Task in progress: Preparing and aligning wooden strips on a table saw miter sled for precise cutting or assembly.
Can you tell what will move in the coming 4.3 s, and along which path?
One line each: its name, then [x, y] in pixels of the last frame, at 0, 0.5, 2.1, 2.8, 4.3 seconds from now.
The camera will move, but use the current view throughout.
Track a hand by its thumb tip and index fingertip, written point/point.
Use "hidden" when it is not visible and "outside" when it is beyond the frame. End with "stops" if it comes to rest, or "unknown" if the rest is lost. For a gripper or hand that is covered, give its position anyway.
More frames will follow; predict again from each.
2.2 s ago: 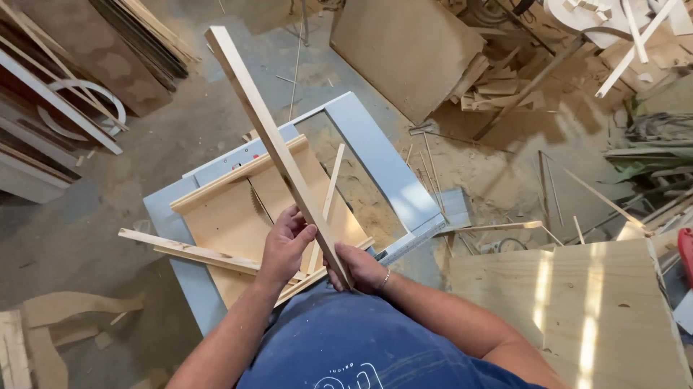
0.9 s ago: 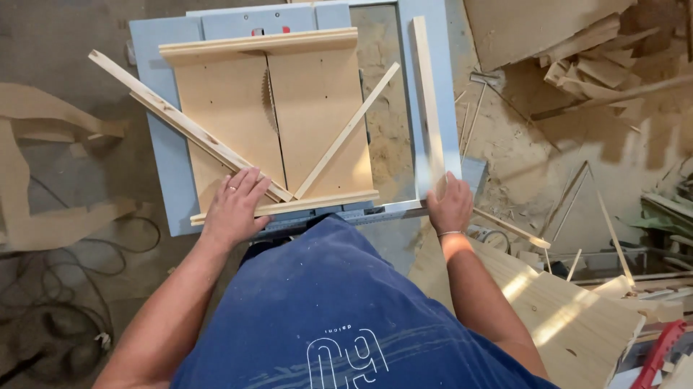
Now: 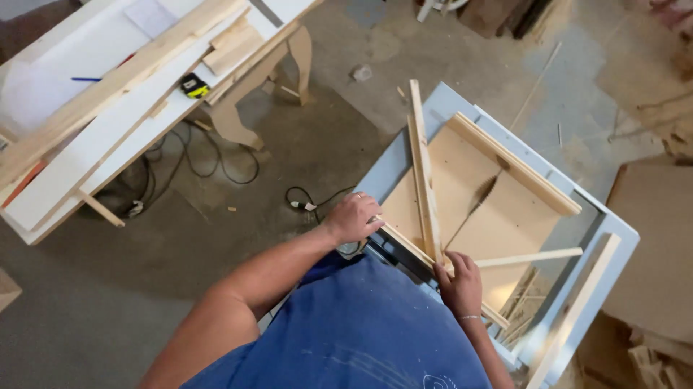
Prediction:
long square wooden strip: [114, 92] [114, 92] hidden [83, 89] [94, 50]
left hand: [384, 224]/[380, 214] [313, 214]/[308, 210] [276, 114]/[273, 99] [107, 102]/[93, 90] [110, 72]/[95, 60]
right hand: [435, 265]/[446, 252] [424, 261]/[433, 255] [420, 258]/[433, 249] [448, 239]/[448, 248] [428, 199]/[427, 215]

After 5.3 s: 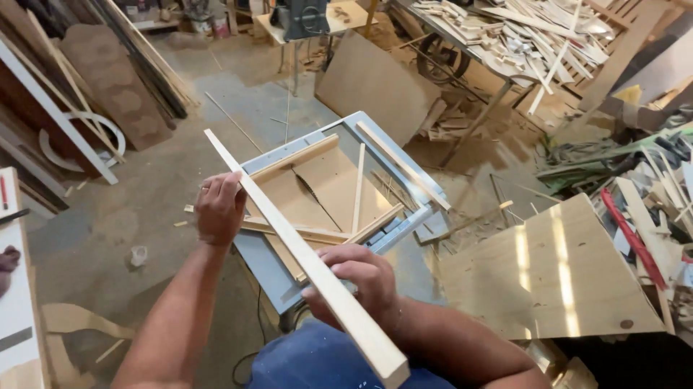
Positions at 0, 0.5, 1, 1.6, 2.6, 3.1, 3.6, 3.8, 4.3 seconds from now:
long square wooden strip: [265, 209] [322, 225] [363, 218] [367, 215] [370, 213] [422, 201] [566, 191] [565, 182] [513, 181]
left hand: [245, 181]/[239, 175] [289, 197]/[280, 198] [310, 201]/[311, 206] [312, 199]/[314, 203] [331, 190]/[319, 207] [358, 163]/[352, 159] [523, 167]/[519, 143] [522, 168]/[518, 158] [533, 160]/[533, 171]
right hand: [305, 291]/[338, 269] [371, 296]/[406, 273] [439, 278]/[467, 265] [445, 270]/[467, 253] [450, 286]/[473, 275] [565, 322]/[580, 306] [638, 334]/[656, 340] [629, 344]/[653, 354] outside

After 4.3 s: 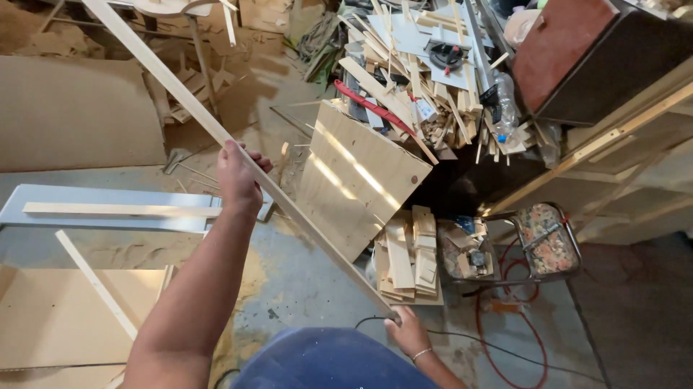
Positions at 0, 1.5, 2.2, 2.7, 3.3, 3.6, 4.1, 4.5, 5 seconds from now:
knotty wooden strip: outside outside outside outside outside outside [99, 259] [193, 212] [328, 169]
long square wooden strip: [244, 160] [291, 175] outside outside outside outside outside outside [103, 195]
left hand: [227, 141]/[241, 149] [300, 177]/[291, 182] [246, 382]/[240, 387] outside outside outside outside outside [126, 180]/[115, 173]
right hand: [387, 321]/[390, 311] [334, 177]/[331, 175] [222, 313]/[218, 309] outside [52, 383]/[69, 363] [64, 296]/[67, 293] [174, 238]/[174, 228] [262, 239]/[260, 227] [356, 212]/[360, 204]

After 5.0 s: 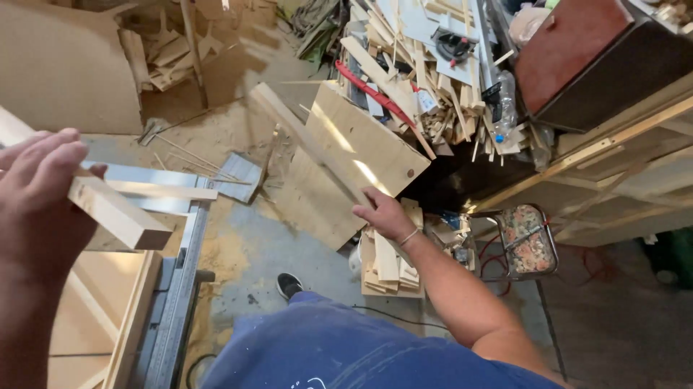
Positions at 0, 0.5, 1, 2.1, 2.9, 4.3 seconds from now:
knotty wooden strip: [325, 160] [406, 147] [383, 118] [380, 129] [366, 124] [373, 117]
long square wooden strip: [65, 178] [261, 76] [282, 89] [287, 103] [284, 124] [258, 163]
left hand: [94, 162]/[81, 153] [268, 83]/[264, 67] [295, 96]/[284, 97] [297, 101]/[286, 99] [289, 129]/[279, 129] [267, 161]/[260, 161]
right hand: [353, 209]/[357, 200] [423, 161]/[422, 152] [422, 131]/[418, 124] [391, 132]/[393, 125] [379, 127]/[383, 121] [376, 123]/[386, 120]

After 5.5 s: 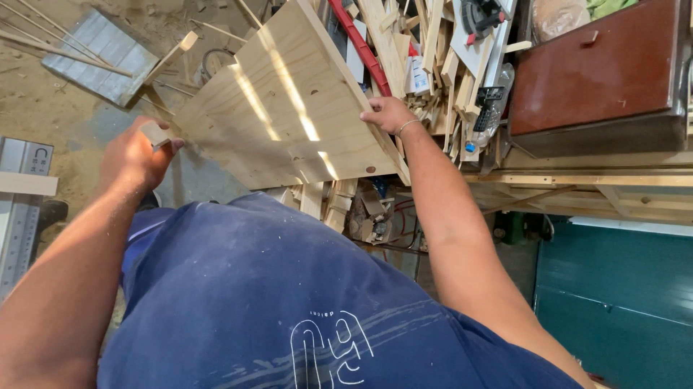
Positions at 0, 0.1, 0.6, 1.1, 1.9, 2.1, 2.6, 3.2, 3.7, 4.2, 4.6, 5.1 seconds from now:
knotty wooden strip: [352, 86] [352, 87] [362, 71] [350, 82] [349, 85] [352, 86] [360, 79] [380, 101] [361, 66] [349, 76] [344, 77] [343, 79]
long square wooden strip: [158, 136] [158, 135] [151, 137] [159, 139] [155, 138] [155, 137] [156, 135] [161, 136] [159, 135] [153, 132] [160, 127] [181, 71]
left hand: [179, 138]/[163, 132] [179, 138]/[163, 131] [175, 142]/[159, 134] [181, 142]/[164, 135] [178, 140]/[160, 134] [179, 139]/[161, 133] [180, 139]/[164, 134] [185, 140]/[167, 135] [180, 140]/[165, 134] [179, 137]/[162, 132] [187, 131]/[167, 124] [192, 87]/[167, 79]
right hand: [360, 117]/[371, 120] [360, 117]/[375, 118] [366, 103]/[381, 90] [361, 111]/[364, 108] [358, 114]/[361, 107] [361, 109]/[362, 112] [363, 106]/[379, 107] [374, 91]/[370, 93] [368, 98]/[373, 71] [360, 105]/[364, 89] [356, 109]/[360, 96] [352, 112]/[358, 106]

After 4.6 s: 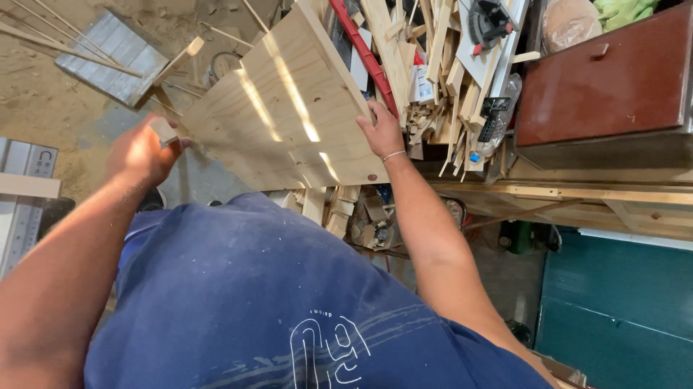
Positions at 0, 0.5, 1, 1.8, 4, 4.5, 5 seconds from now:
knotty wooden strip: [349, 86] [347, 88] [346, 90] [346, 92] [348, 82] [330, 53] [343, 70]
long square wooden strip: [166, 133] [187, 79] [205, 31] [241, 23] hidden [213, 101] [139, 365]
left hand: [191, 137]/[173, 130] [197, 95]/[174, 87] [230, 24]/[221, 14] [281, 15]/[274, 8] [270, 0]/[271, 7] [221, 112]/[211, 86] [168, 335]/[143, 347]
right hand: [359, 118]/[364, 105] [356, 120]/[362, 115] [352, 117]/[360, 113] [350, 115]/[360, 112] [344, 102]/[356, 96] [340, 102]/[353, 89] [348, 100]/[361, 98]

